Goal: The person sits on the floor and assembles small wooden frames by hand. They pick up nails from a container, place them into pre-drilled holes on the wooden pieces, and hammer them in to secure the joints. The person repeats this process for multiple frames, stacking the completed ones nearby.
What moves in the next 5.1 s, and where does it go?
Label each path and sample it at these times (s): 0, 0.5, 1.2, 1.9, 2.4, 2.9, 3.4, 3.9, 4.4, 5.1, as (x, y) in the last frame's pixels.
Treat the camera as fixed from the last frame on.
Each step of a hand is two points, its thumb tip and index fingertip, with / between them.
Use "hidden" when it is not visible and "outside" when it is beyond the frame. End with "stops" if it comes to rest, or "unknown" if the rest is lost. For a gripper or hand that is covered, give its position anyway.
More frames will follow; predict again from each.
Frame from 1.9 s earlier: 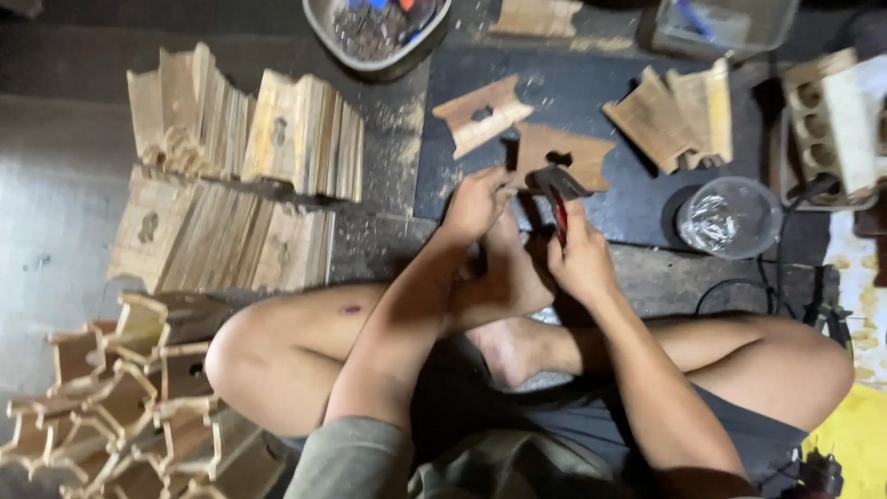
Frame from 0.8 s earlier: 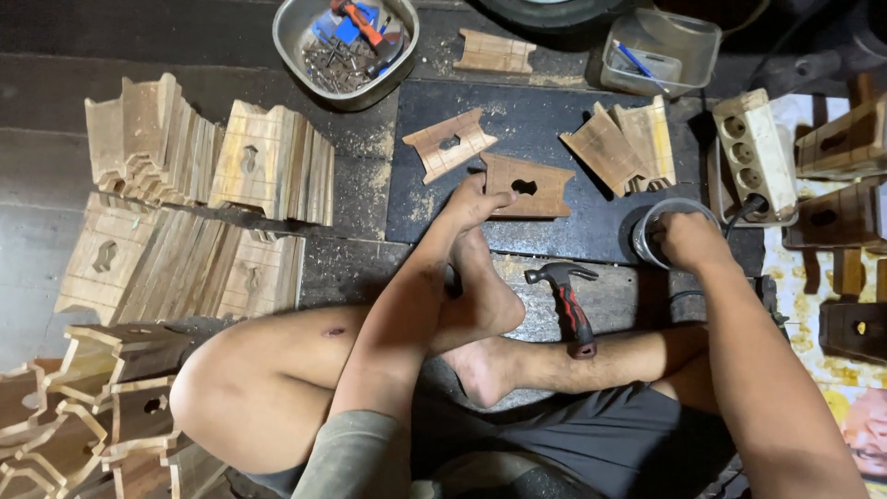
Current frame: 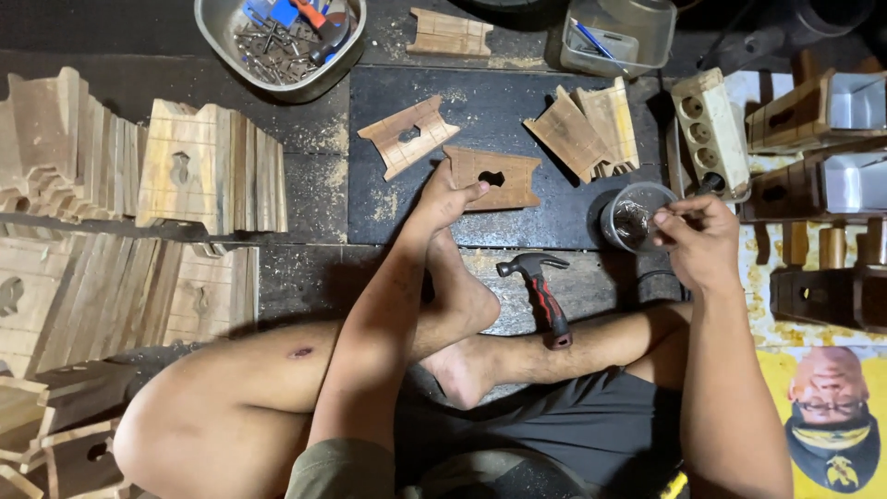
claw hammer with red and black handle: (543, 294) (543, 294) (543, 294) (543, 294) (579, 226) (531, 223) (559, 225) (551, 230) (521, 225) (519, 222)
small metal nail: (654, 226) (576, 226) (499, 191) hidden hidden hidden hidden hidden hidden hidden
left hand: (488, 183)/(462, 159) (489, 184)/(464, 162) (480, 186)/(462, 169) (481, 183)/(460, 167) (482, 181)/(463, 170) (481, 186)/(460, 171) (479, 180)/(461, 164) (484, 182)/(463, 164) (487, 183)/(441, 161) (474, 181)/(453, 163)
right hand: (660, 216)/(676, 212) (588, 226)/(600, 223) (508, 203)/(504, 178) (519, 246)/(549, 224) (556, 256)/(592, 204) (520, 250)/(534, 206) (538, 247)/(561, 217) (530, 255)/(552, 233) (512, 253)/(518, 205) (517, 256)/(519, 214)

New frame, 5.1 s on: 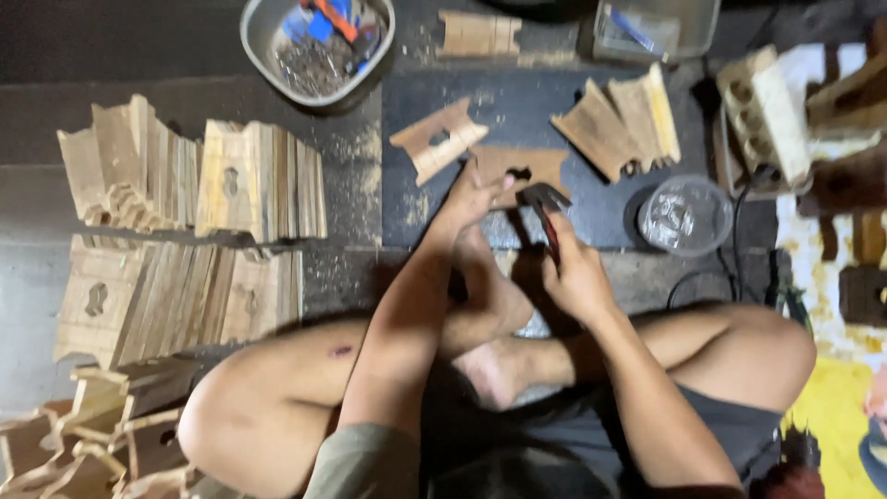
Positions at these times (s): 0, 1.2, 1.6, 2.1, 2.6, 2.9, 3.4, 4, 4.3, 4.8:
claw hammer with red and black handle: (549, 222) (587, 298) stops
wooden frame with keyhole cutout: (520, 175) (572, 182) (653, 235) (730, 257) (574, 163) (520, 180) (530, 178) stops
plain notched wooden side panel: (597, 130) (597, 130) (597, 130) (589, 124) (521, 198) (509, 207) (526, 209) (531, 208) (532, 208) (538, 210)
left hand: (504, 181)/(484, 164) (577, 197)/(549, 187) (596, 249)/(604, 238) (620, 147)/(576, 116) (493, 211)/(502, 194) (492, 220)/(474, 175) (496, 216)/(484, 191) (494, 211)/(490, 199) (494, 210)/(490, 199) (500, 216)/(488, 180)
right hand: (548, 256)/(549, 214) (587, 257)/(621, 230) (656, 261)/(651, 242) (735, 316)/(777, 261) (574, 219)/(621, 124) (547, 220)/(531, 160) (565, 206)/(576, 186) (572, 204)/(581, 193) stops

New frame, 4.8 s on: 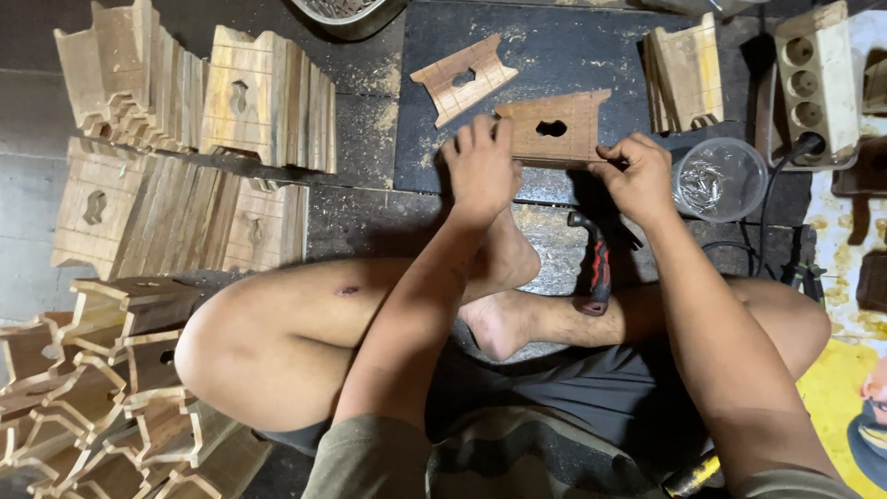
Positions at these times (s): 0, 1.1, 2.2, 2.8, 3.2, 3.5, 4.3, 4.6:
small metal nail: hidden hidden hidden hidden hidden (712, 174) (624, 167) (582, 153)
left hand: (515, 166)/(506, 126) (536, 165)/(552, 152) (540, 166)/(543, 155) (539, 169)/(542, 160) (532, 160)/(544, 155) (536, 163)/(546, 155) (530, 159)/(548, 151) (523, 157)/(550, 148)
right hand: (591, 161)/(605, 155) (594, 166)/(608, 165) (597, 165)/(613, 170) (690, 189)/(703, 179) (699, 183)/(708, 182) (716, 181)/(725, 177) (620, 178)/(628, 162) (593, 153)/(586, 136)

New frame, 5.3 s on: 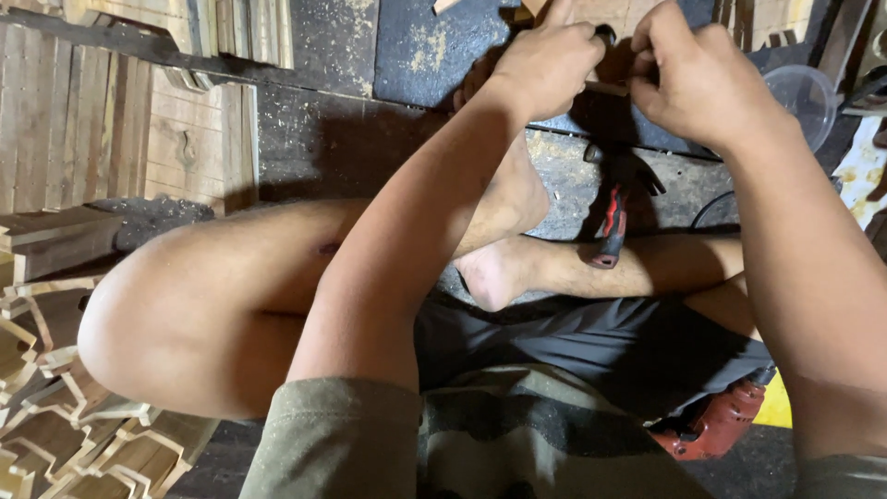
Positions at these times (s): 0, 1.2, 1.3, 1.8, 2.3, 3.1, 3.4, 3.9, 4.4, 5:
claw hammer with red and black handle: (614, 207) (615, 199) (622, 197) (702, 145) (698, 122) (701, 120) (666, 125) (661, 125) (664, 126) (674, 124)
left hand: (567, 75)/(583, 69) (563, 71)/(590, 64) (571, 64)/(593, 52) (557, 63)/(580, 69) (564, 71)/(592, 62) (566, 67)/(590, 60) (569, 57)/(589, 59) (577, 60)/(586, 61) (583, 57)/(595, 55) (579, 63)/(593, 64)
right hand: (646, 83)/(643, 39) (606, 221)/(638, 196) (616, 210)/(627, 204) (666, 198)/(728, 130) (667, 170)/(712, 103) (673, 170)/(715, 112) (650, 180)/(664, 114) (646, 182)/(675, 111) (656, 176)/(675, 111) (651, 171)/(682, 112)

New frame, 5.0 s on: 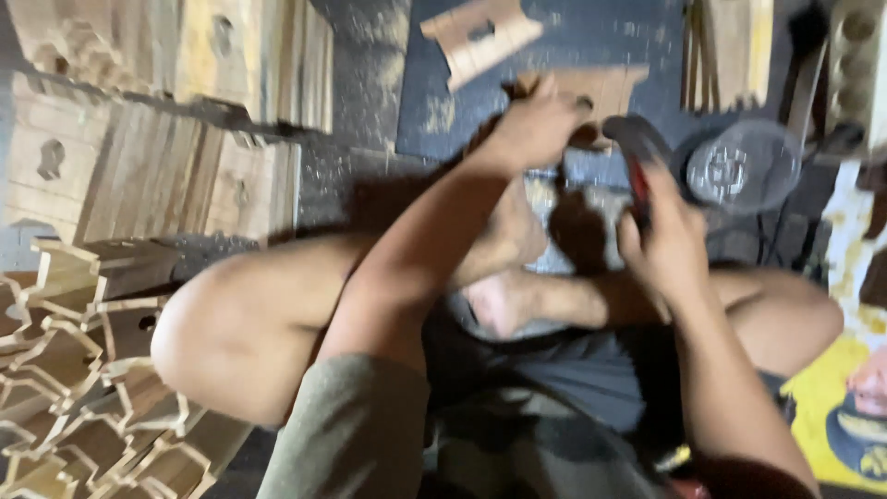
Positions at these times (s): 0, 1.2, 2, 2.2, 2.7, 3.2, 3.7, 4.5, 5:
claw hammer with red and black handle: (639, 172) (642, 231) (635, 255) stops
wooden frame with keyhole cutout: (585, 105) (572, 115) (610, 139) (576, 92) (557, 110) (557, 110) (569, 101) stops
small metal nail: hidden hidden hidden hidden hidden (697, 145) (572, 139) (631, 155) (632, 173)
left hand: (561, 128)/(573, 129) (549, 150)/(567, 124) (557, 169)/(575, 158) (559, 136)/(570, 95) (503, 149)/(533, 122) (497, 150)/(508, 127) (511, 144)/(524, 112) (586, 173)/(601, 140) (621, 173)/(637, 167)
right hand: (622, 210)/(638, 161) (629, 265)/(655, 213) (641, 253)/(650, 225) (741, 187)/(739, 151) (714, 180)/(718, 172) (699, 146)/(709, 142) (581, 129)/(588, 125) (642, 155)/(651, 142) (633, 178)/(640, 174)

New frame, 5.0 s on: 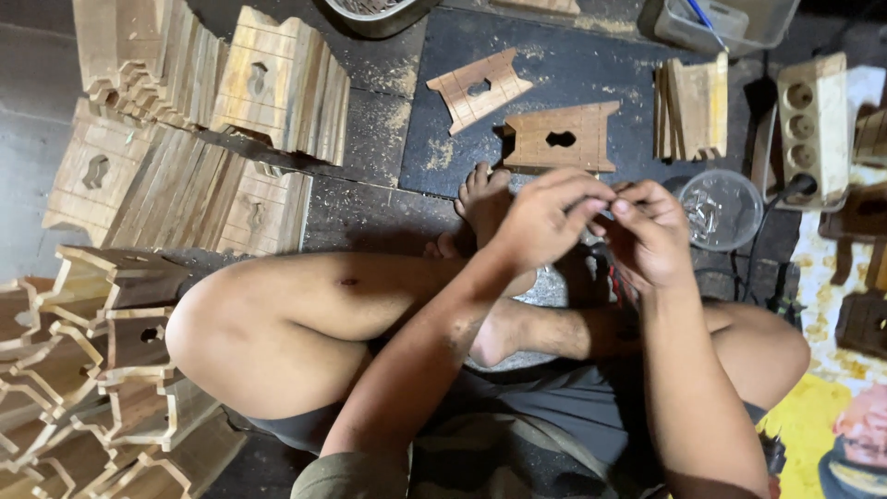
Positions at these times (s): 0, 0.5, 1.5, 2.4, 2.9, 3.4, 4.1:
claw hammer with red and black handle: (613, 281) (613, 281) (616, 278) (553, 185) (575, 173) (562, 177) (570, 188)
small metal nail: (611, 202) (553, 156) hidden hidden hidden hidden hidden
left hand: (600, 202)/(614, 196) (553, 159)/(565, 149) (513, 160)/(526, 157) (512, 165)/(514, 144) (505, 178)/(516, 148) (494, 179)/(504, 178) (499, 177)/(502, 175)
right hand: (613, 208)/(619, 205) (597, 203)/(606, 194) (603, 290)/(618, 291) (552, 223)/(552, 174) (568, 216)/(577, 167) (561, 217)/(563, 169) (564, 219)/(572, 180)

